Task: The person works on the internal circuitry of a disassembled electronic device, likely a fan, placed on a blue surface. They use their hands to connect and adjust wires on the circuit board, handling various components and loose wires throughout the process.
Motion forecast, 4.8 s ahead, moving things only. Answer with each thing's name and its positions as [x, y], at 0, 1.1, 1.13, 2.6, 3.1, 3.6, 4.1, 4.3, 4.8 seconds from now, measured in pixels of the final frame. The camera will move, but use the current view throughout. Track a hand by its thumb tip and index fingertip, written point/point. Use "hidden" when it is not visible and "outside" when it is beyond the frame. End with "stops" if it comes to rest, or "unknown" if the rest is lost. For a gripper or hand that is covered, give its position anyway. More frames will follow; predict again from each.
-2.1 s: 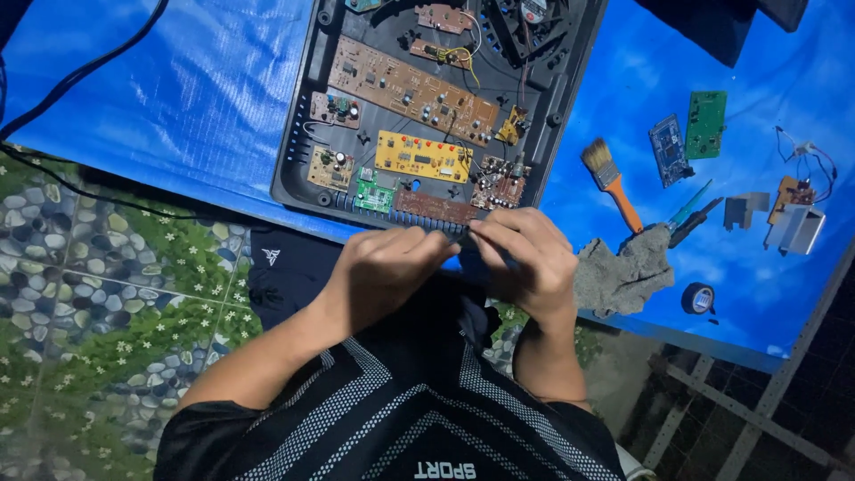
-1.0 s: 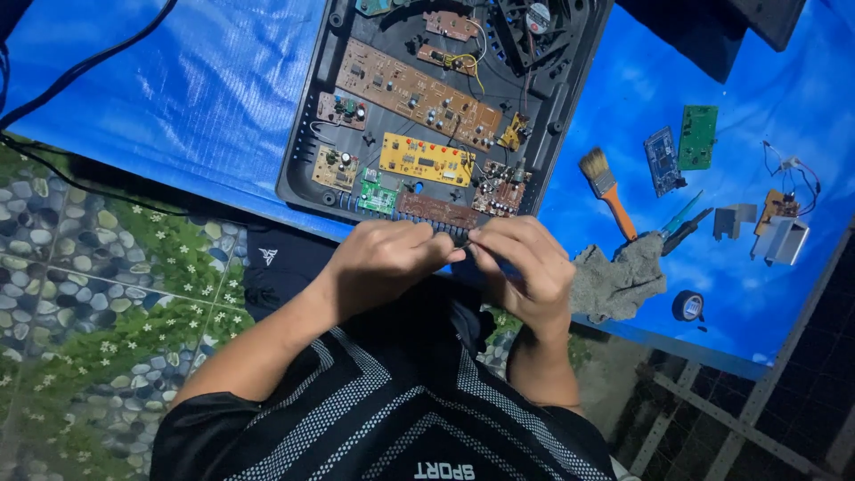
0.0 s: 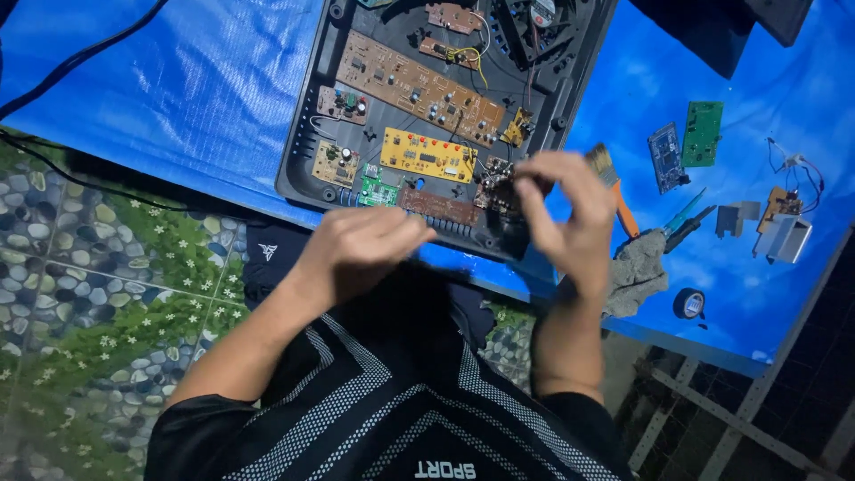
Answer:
thin dark loose wire: [502, 182] [471, 33] [471, 33] hidden hidden hidden hidden hidden hidden
left hand: [430, 233]/[413, 236] [443, 77]/[415, 86] [442, 77]/[418, 84] [433, 93]/[423, 94] stops
right hand: [523, 172]/[517, 166] [492, 54]/[490, 20] [489, 55]/[487, 24] [485, 37]/[488, 29] [485, 43]/[466, 14] [490, 47]/outside [481, 42]/[464, 1] [479, 39]/[463, 1] [488, 33]/outside

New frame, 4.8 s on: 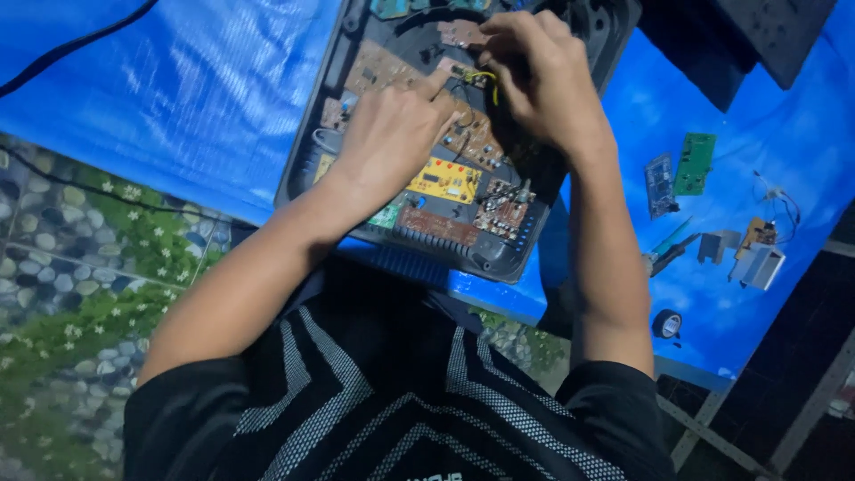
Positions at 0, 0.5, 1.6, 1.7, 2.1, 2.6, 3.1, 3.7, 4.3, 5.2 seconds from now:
thin dark loose wire: hidden hidden [471, 52] [470, 51] [469, 55] [480, 47] [482, 49] [488, 35] [490, 38] [479, 43]
left hand: [445, 110]/[428, 113] [445, 111]/[435, 104] [441, 124]/[421, 130] [441, 123]/[423, 128] [439, 129]/[424, 134] [458, 127]/[430, 88] [453, 60]/[450, 38] [470, 32]/[469, 31] [484, 42]/[489, 28] [467, 43]/[475, 25]
right hand: [501, 60]/[489, 23] [492, 49]/[490, 9] [482, 58]/[474, 24] [482, 60]/[472, 27] [482, 60]/[474, 25] [492, 52]/[496, 1] [497, 53]/outside [501, 38]/outside [496, 45]/outside [487, 57]/[492, 19]

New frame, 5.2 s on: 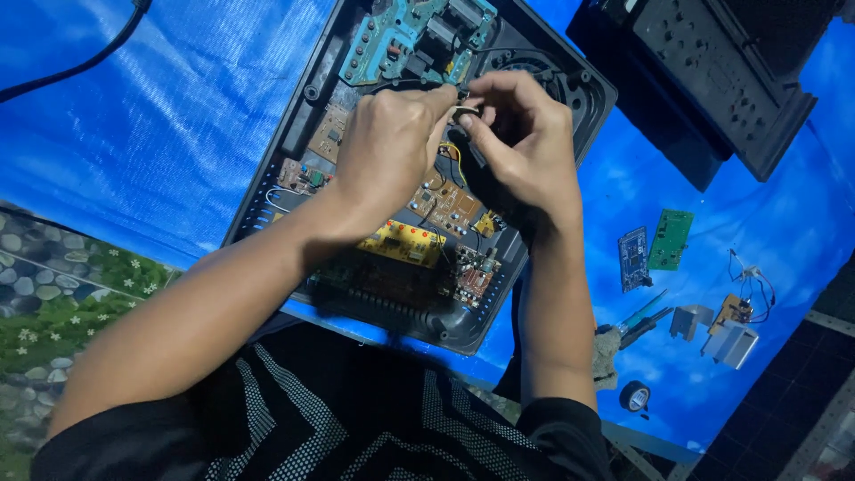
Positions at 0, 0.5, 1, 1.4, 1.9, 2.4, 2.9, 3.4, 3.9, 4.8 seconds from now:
thin dark loose wire: [456, 111] [451, 111] [444, 119] [439, 133] [436, 131] [433, 130] [433, 133] [434, 135] stops
left hand: [443, 110]/[452, 93] [441, 115]/[444, 105] [413, 149]/[415, 136] [390, 186]/[383, 212] [389, 182]/[382, 202] [401, 195]/[393, 200] [390, 169]/[390, 194] [389, 160]/[386, 203] [388, 180]/[393, 194] [391, 179]/[395, 191]
right hand: [463, 124]/[470, 90] [461, 117]/[463, 107] [462, 130]/[457, 113] [466, 146]/[450, 127] [464, 148]/[452, 134] [463, 146]/[450, 132] [463, 140]/[448, 137] [459, 143]/[447, 139] [460, 147]/[446, 140] [459, 150]/[446, 149]

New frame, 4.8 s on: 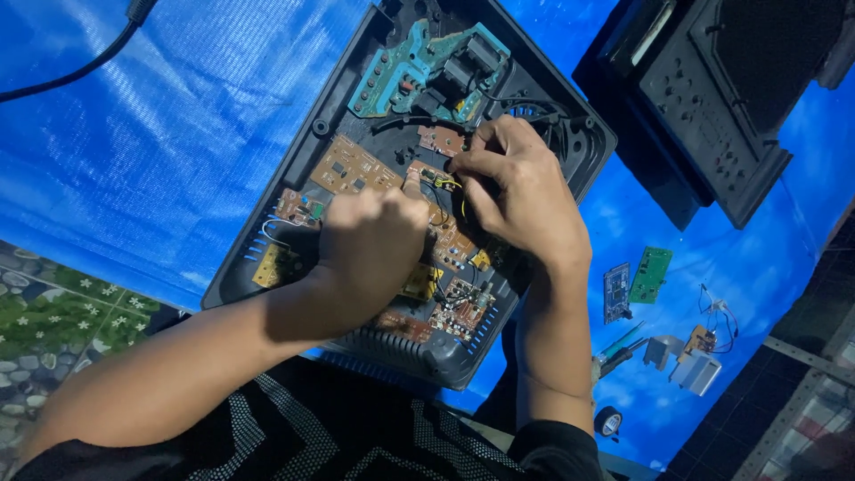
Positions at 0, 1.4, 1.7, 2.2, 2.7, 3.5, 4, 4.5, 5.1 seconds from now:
thin dark loose wire: [449, 168] [445, 172] [456, 175] [456, 175] [473, 225] [501, 305] [526, 319] [480, 332] [426, 321]
left hand: [395, 197]/[398, 210] [401, 194]/[405, 221] [406, 197]/[411, 200] [382, 231]/[384, 199] [270, 260]/[276, 240] [465, 349]/[470, 300] [422, 340]/[441, 310] [430, 346]/[448, 312] [403, 312]/[403, 296]
right hand: [468, 173]/[455, 171] [465, 179]/[451, 169] [479, 180]/[468, 143] [471, 192]/[470, 156] [400, 196]/[387, 174] [497, 297]/[514, 276] [539, 307]/[562, 287] [517, 316]/[541, 293] [439, 356]/[446, 348]

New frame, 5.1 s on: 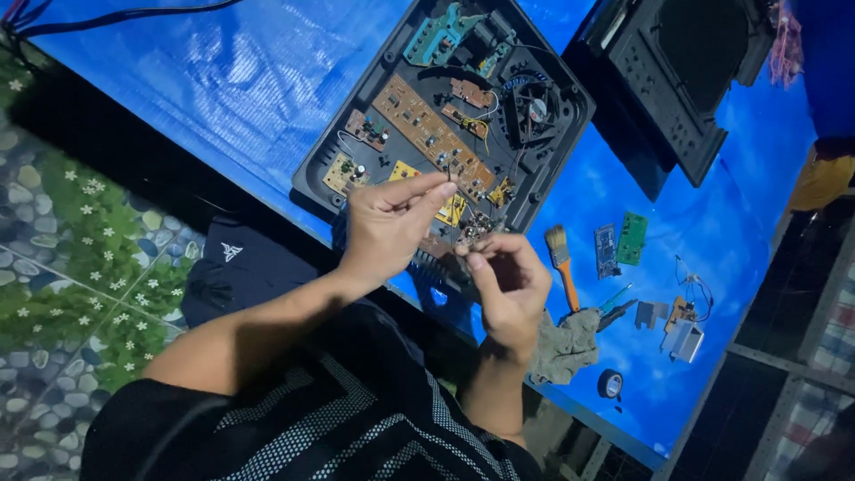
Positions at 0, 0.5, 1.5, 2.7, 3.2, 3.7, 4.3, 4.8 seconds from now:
thin dark loose wire: [465, 204] [493, 234] [505, 222] [479, 179] [482, 179] [508, 164] [508, 152] [487, 157]
left hand: [449, 191]/[450, 175] [461, 219]/[469, 216] [492, 224]/[511, 215] [463, 174]/[464, 165] [457, 177]/[462, 171] [474, 174]/[481, 171] [464, 159]/[470, 156] [436, 160]/[453, 151]
right hand: [470, 253]/[475, 247] [531, 254]/[534, 256] [501, 227]/[501, 224] [483, 197]/[491, 176] [504, 182]/[500, 180] [536, 155]/[532, 151] [549, 142]/[547, 129] [542, 144]/[540, 128]

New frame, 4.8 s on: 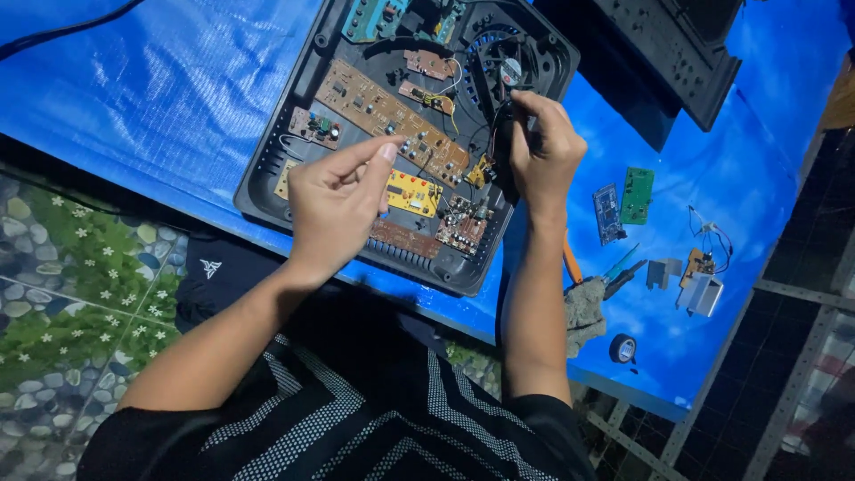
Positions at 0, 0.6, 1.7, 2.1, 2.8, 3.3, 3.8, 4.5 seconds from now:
thin dark loose wire: [454, 138] [392, 129] [382, 139] [382, 143] [444, 149] [479, 139] [492, 133] [481, 144]
red and black fan wire: [505, 110] [499, 108] [497, 107] [495, 128] [498, 122] stops
left hand: [389, 153]/[406, 140] [279, 104]/[278, 90] [265, 105]/[267, 90] [268, 106]/[269, 91] [396, 181]/[409, 172] [460, 159]/[466, 145] [479, 144]/[475, 148] [460, 157]/[465, 163]
right hand: [522, 110]/[515, 94] [508, 122]/[509, 99] [496, 122]/[498, 106] [488, 151]/[495, 147] [479, 150]/[474, 143] [493, 143]/[493, 136] [497, 140]/[497, 133] [499, 135]/[499, 135]

